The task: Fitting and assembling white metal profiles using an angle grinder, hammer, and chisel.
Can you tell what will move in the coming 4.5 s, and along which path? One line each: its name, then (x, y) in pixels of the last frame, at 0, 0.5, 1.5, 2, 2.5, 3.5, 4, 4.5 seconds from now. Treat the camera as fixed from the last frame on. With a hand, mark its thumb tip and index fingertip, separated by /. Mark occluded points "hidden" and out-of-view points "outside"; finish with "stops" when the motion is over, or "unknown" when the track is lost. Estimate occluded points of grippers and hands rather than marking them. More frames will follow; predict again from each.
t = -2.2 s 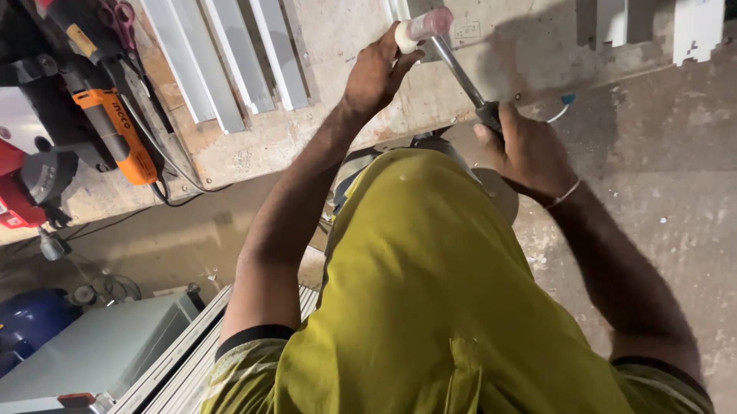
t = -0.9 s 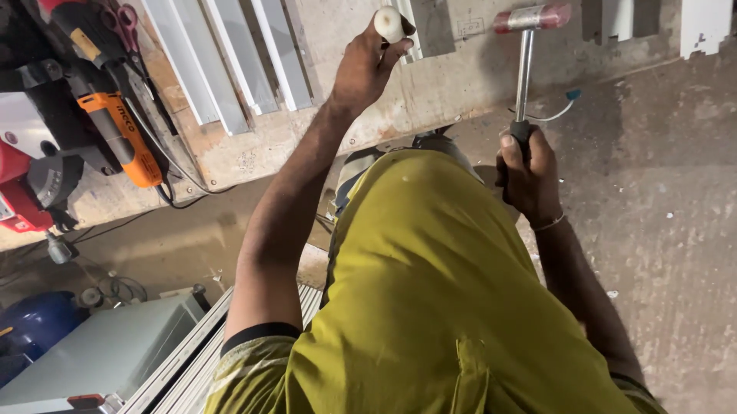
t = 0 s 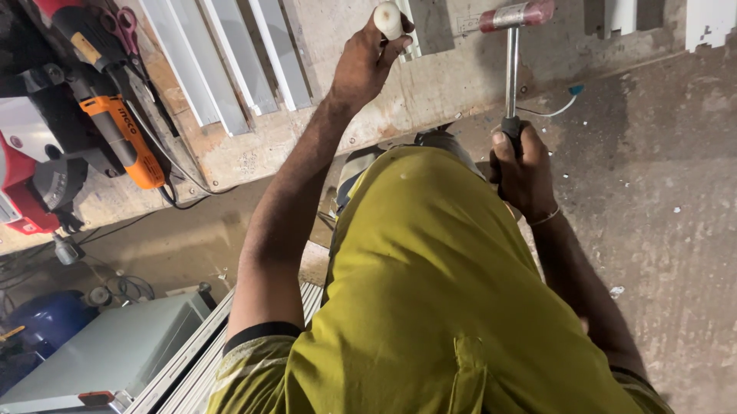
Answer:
red-headed mallet with steel shaft: (511, 75) (453, 73) (432, 43) (432, 47) (441, 45) (457, 62) (459, 59) (457, 41)
chisel with cream handle: (388, 24) (396, 29) (383, 34) (391, 30) (400, 28) (411, 32) (410, 32) (398, 35)
left hand: (410, 41)/(403, 25) (415, 46)/(403, 23) (410, 52)/(403, 33) (413, 47)/(405, 25) (417, 44)/(410, 21) (422, 50)/(407, 15) (421, 49)/(408, 21) (415, 49)/(405, 26)
right hand: (498, 133)/(498, 137) (481, 125)/(492, 118) (448, 83)/(465, 80) (447, 85)/(464, 77) (455, 91)/(466, 91) (474, 123)/(489, 115) (479, 120)/(491, 103) (462, 94)/(473, 87)

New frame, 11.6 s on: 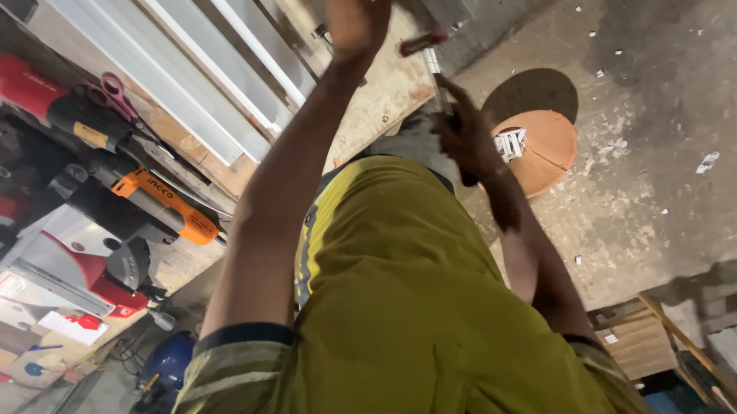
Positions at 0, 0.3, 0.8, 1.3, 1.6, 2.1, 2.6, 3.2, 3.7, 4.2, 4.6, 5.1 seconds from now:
red-headed mallet with steel shaft: (440, 89) (369, 58) (367, 75) stops
chisel with cream handle: hidden (291, 25) (309, 65) stops
white grooved metal profile: hidden (430, 16) (400, 4) (414, 34) (409, 55) (405, 58) (382, 43) outside outside outside outside outside
left hand: outside (344, 45)/(325, 37) (401, 47)/(389, 38) (435, 67)/(442, 83) (430, 83)/(443, 100) (438, 90)/(445, 104) (431, 76)/(438, 85) (402, 71)/(405, 74) (468, 18)/(457, 18) outside (549, 22)/outside (553, 37)/(547, 8)
right hand: (435, 121)/(443, 77) (387, 72)/(393, 57) (423, 26)/outside (460, 92)/(457, 93) (472, 107)/(468, 101) (460, 111)/(458, 111) (440, 109)/(445, 104) (422, 101)/(433, 83) (492, 64)/(510, 69) (583, 33)/(578, 26) (591, 75)/(612, 44) (594, 61)/(595, 47)

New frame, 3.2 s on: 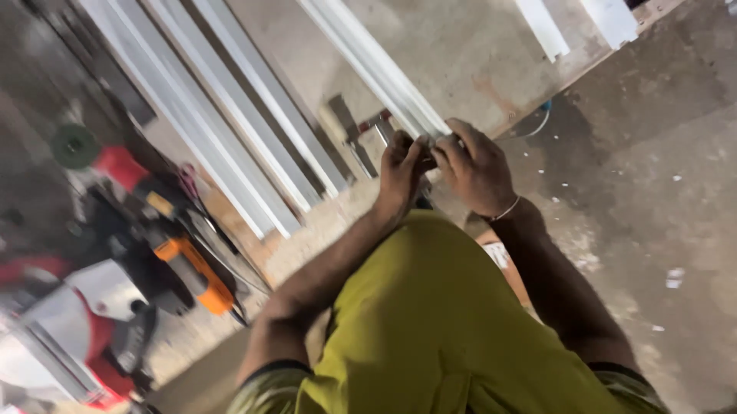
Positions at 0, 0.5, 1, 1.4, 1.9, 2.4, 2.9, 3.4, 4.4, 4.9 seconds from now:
red-headed mallet with steel shaft: (386, 141) (386, 141) (386, 141) (386, 141) (386, 141) (386, 141) (386, 141) (386, 141) (386, 141) (422, 179)
chisel with cream handle: (349, 140) (349, 140) (349, 140) (349, 140) (349, 140) (349, 140) (349, 140) (349, 140) (332, 128) (340, 102)
white grooved metal profile: (368, 60) (414, 24) (449, 31) (453, 41) (464, 48) (458, 54) (461, 55) (457, 52) (398, 74) (398, 74)
left hand: (420, 139)/(422, 142) (464, 107)/(457, 107) (519, 100)/(510, 94) (517, 102)/(509, 84) (520, 108)/(513, 93) (524, 115)/(515, 106) (523, 113)/(515, 104) (519, 116)/(513, 106) (356, 125)/(329, 100) (358, 109)/(346, 100)
right hand: (436, 154)/(444, 140) (484, 127)/(496, 128) (542, 119)/(538, 116) (551, 134)/(560, 115) (549, 120)/(549, 116) (552, 128)/(539, 134) (550, 128)/(555, 121) (552, 125)/(549, 114) (436, 141)/(450, 120) (430, 208)/(438, 194)

